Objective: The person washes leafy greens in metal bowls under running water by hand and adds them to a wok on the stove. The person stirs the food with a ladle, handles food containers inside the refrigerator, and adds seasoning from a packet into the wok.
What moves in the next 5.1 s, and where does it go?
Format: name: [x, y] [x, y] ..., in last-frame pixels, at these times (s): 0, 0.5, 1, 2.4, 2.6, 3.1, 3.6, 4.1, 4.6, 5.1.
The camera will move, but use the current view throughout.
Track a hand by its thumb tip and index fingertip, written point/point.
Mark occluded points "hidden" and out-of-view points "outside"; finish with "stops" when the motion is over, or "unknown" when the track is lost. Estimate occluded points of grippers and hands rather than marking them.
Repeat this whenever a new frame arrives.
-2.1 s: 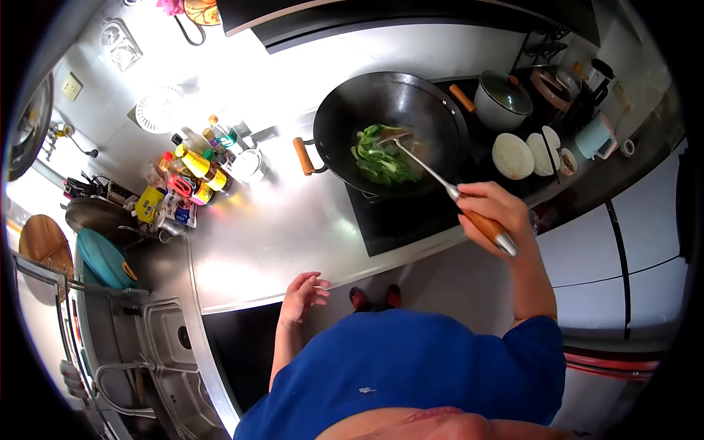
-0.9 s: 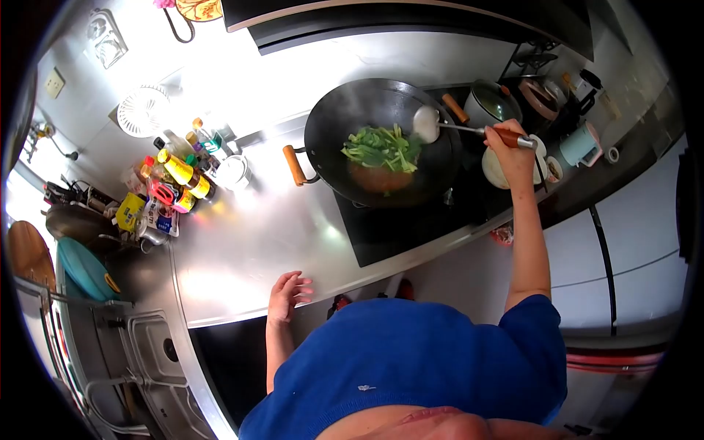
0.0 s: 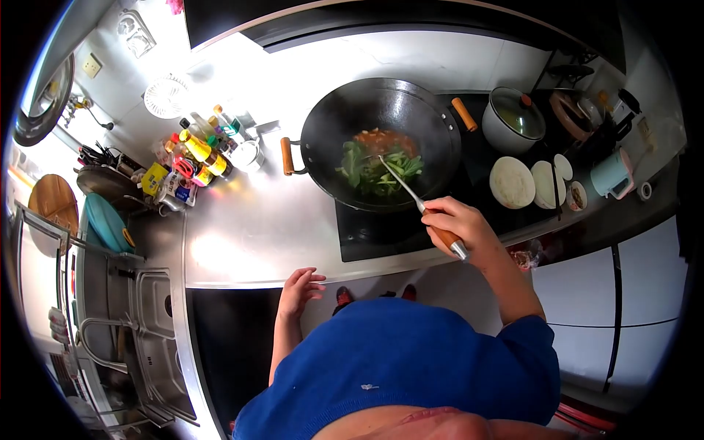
metal spatula with wooden handle: [415, 197] [409, 185] [385, 184] [432, 204] [419, 192] [422, 166] [424, 125] [410, 200] [394, 183] [418, 176]
right hand: [434, 233]/[430, 220] [430, 218]/[427, 205] [414, 219]/[405, 208] [459, 239]/[457, 225] [442, 225]/[440, 212] [445, 182]/[445, 171] [457, 110]/[455, 113] [449, 228]/[446, 216] [414, 219]/[409, 210] [436, 215]/[431, 204]

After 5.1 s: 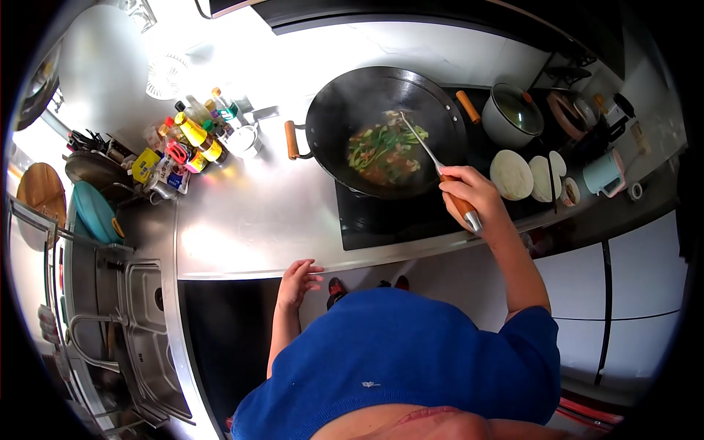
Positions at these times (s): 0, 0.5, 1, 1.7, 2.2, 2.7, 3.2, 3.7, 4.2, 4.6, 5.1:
metal spatula with wooden handle: [435, 162] [420, 196] [433, 181] [419, 171] [426, 197] [431, 185] [434, 184] [454, 164] [425, 179] [410, 164] [412, 169]
left hand: [306, 263]/[313, 260] [316, 256]/[323, 255] [317, 255]/[323, 253] [320, 252]/[326, 251] [312, 255]/[318, 253] [313, 252]/[320, 251] [311, 255]/[317, 253] [308, 257]/[315, 255] [310, 255]/[316, 253] [313, 254]/[320, 253] [318, 252]/[324, 251]
right hand: [451, 201]/[448, 189] [440, 238]/[439, 228] [445, 218]/[446, 208] [435, 216]/[431, 203] [445, 240]/[442, 229] [454, 221]/[455, 211] [464, 215]/[464, 201] [479, 190]/[479, 179] [447, 211]/[446, 202] [428, 200]/[426, 190] [429, 213]/[426, 202]

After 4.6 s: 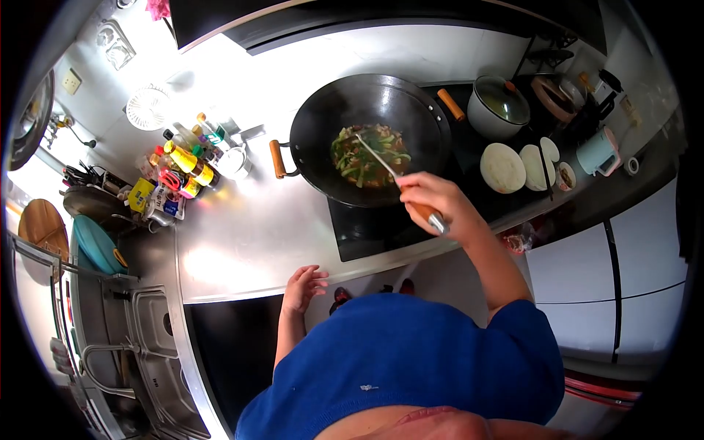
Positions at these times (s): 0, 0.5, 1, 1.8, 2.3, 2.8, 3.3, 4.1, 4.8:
metal spatula with wooden handle: [392, 173] [395, 176] [383, 188] [447, 194] [434, 170] [384, 172] [407, 206] [464, 180] [420, 195]
left hand: [310, 269]/[318, 267] [315, 267]/[322, 265] [322, 266]/[328, 264] [333, 263]/[339, 261] [325, 263]/[331, 262] [324, 259]/[332, 258] [329, 259]/[336, 258] [338, 263]/[345, 262] [328, 265]/[336, 264]
right hand: [414, 206]/[411, 197] [417, 219]/[412, 209] [409, 233]/[402, 224] [459, 230]/[461, 221] [444, 202]/[447, 196] [405, 208]/[402, 199] [431, 252]/[427, 244] [480, 206]/[483, 199] [445, 225]/[445, 215]

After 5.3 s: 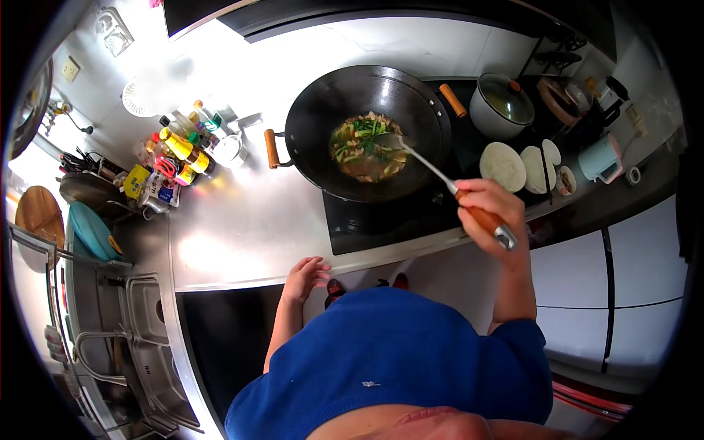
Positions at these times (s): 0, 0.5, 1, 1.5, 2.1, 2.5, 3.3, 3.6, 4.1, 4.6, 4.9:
metal spatula with wooden handle: [444, 178] [460, 174] [457, 172] [437, 152] [450, 169] [437, 167] [423, 146] [407, 154] [382, 144] [374, 200] [388, 212]
left hand: [315, 259]/[323, 258] [316, 258]/[324, 257] [321, 265]/[328, 264] [343, 271]/[348, 269] unknown
right hand: [465, 211]/[465, 201] [490, 205]/[489, 193] [494, 196]/[495, 187] [465, 181]/[468, 174] [476, 191]/[483, 182] [470, 171]/[472, 172] [440, 186]/[443, 174] [421, 189]/[418, 180] [401, 188]/[394, 180] [406, 254]/[400, 250] [414, 267]/[410, 261]

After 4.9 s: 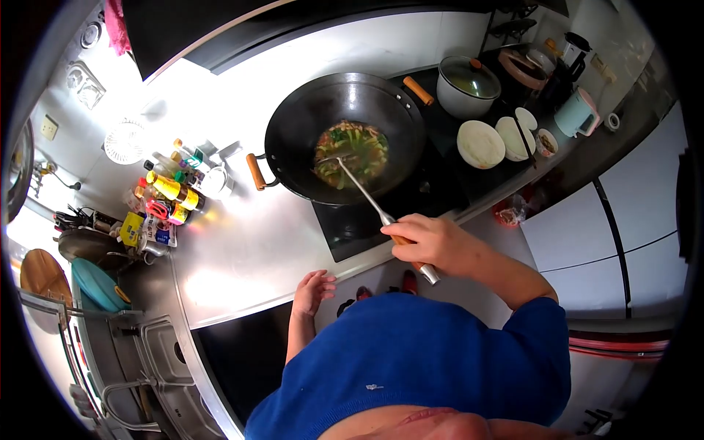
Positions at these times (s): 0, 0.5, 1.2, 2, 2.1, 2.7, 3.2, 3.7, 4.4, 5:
metal spatula with wooden handle: [376, 208] [401, 180] [389, 202] [368, 202] [353, 194] [341, 197] stops
left hand: [319, 273]/[326, 271] [317, 273]/[326, 271] [315, 273]/[324, 271] [315, 272]/[323, 271] [317, 273]/[324, 271] [355, 283]/[365, 285] [393, 310]/[385, 312] [531, 224]/[531, 219] [539, 147]/[534, 150] [531, 154]/[527, 149]
right hand: [411, 254]/[405, 248] [422, 220]/[418, 214] [414, 244]/[412, 237] [392, 248]/[389, 242] [373, 244]/[368, 237] [407, 274]/[401, 256] [462, 359]/[459, 360] [528, 287]/[527, 288] [557, 213]/[553, 213] [565, 194]/[563, 197]

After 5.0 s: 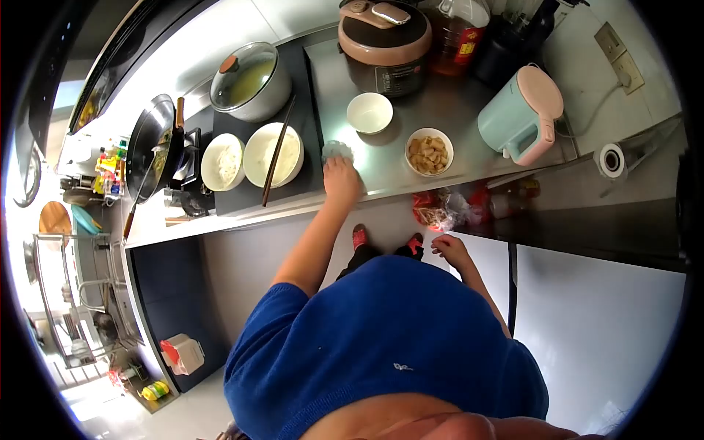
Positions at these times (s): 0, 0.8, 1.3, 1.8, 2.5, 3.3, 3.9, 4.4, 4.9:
small patterned bowl of brown food pieces: [429, 153] [429, 153] [429, 153] [429, 153] [429, 210] [416, 430] outside [523, 422] hidden
clear plastic bowl cover: [337, 153] [411, 213] [419, 184] [428, 157] [430, 210] [416, 430] outside [523, 429] hidden
white upper-left refrigerator door: [594, 330] [594, 330] [594, 330] [594, 330] [594, 330] [594, 330] [600, 344] [551, 58] hidden
left hand: [353, 169]/[348, 161] [388, 205]/[394, 198] [390, 161]/[388, 167] [406, 135]/[402, 141] [413, 191]/[431, 189] [503, 354]/[502, 348] [465, 347]/[472, 344] [377, 254]/[395, 250] unknown
right hand: [435, 242]/[433, 243] [446, 200]/[446, 191] [454, 182]/[450, 195] [453, 145]/[458, 151] [454, 222]/[453, 207] outside/[414, 426] outside [516, 438]/[529, 415] unknown

